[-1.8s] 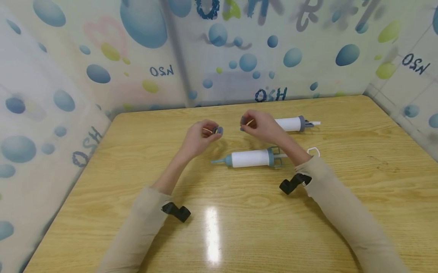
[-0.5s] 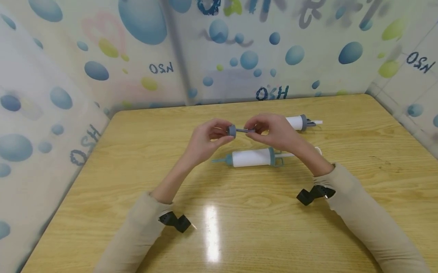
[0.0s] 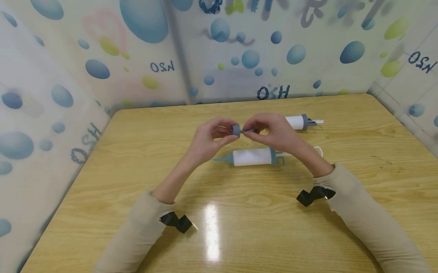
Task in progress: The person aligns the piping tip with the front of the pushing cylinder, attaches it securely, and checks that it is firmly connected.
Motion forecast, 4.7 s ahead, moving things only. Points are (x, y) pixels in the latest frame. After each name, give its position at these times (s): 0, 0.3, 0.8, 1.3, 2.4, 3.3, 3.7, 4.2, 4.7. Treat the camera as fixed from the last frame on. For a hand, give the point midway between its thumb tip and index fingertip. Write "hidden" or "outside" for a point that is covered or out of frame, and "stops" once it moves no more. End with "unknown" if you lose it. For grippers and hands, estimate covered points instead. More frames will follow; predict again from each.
slender gray piping tip: (245, 131) (246, 130) (242, 127) (239, 127) (233, 135) (229, 134) stops
right hand: (241, 133) (241, 132) (241, 128) (242, 127) (243, 129) (248, 126) (255, 122) (272, 116) (280, 120)

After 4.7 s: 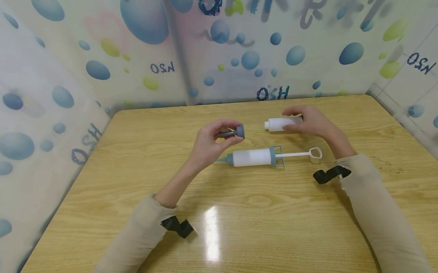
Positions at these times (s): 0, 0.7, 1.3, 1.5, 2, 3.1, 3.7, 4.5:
white cylinder with gray end cap: (286, 124) (287, 126) (284, 115) (281, 115) (273, 123) (263, 128) stops
right hand: (280, 121) (282, 127) (278, 118) (275, 118) (268, 125) (261, 129) stops

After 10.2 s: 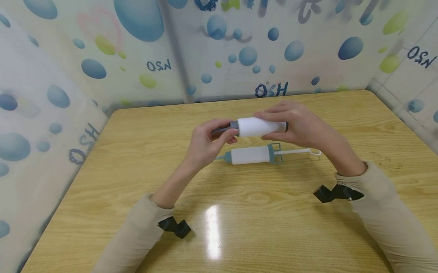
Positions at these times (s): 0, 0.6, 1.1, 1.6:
right hand: (257, 128) (257, 130) (261, 125) (265, 124)

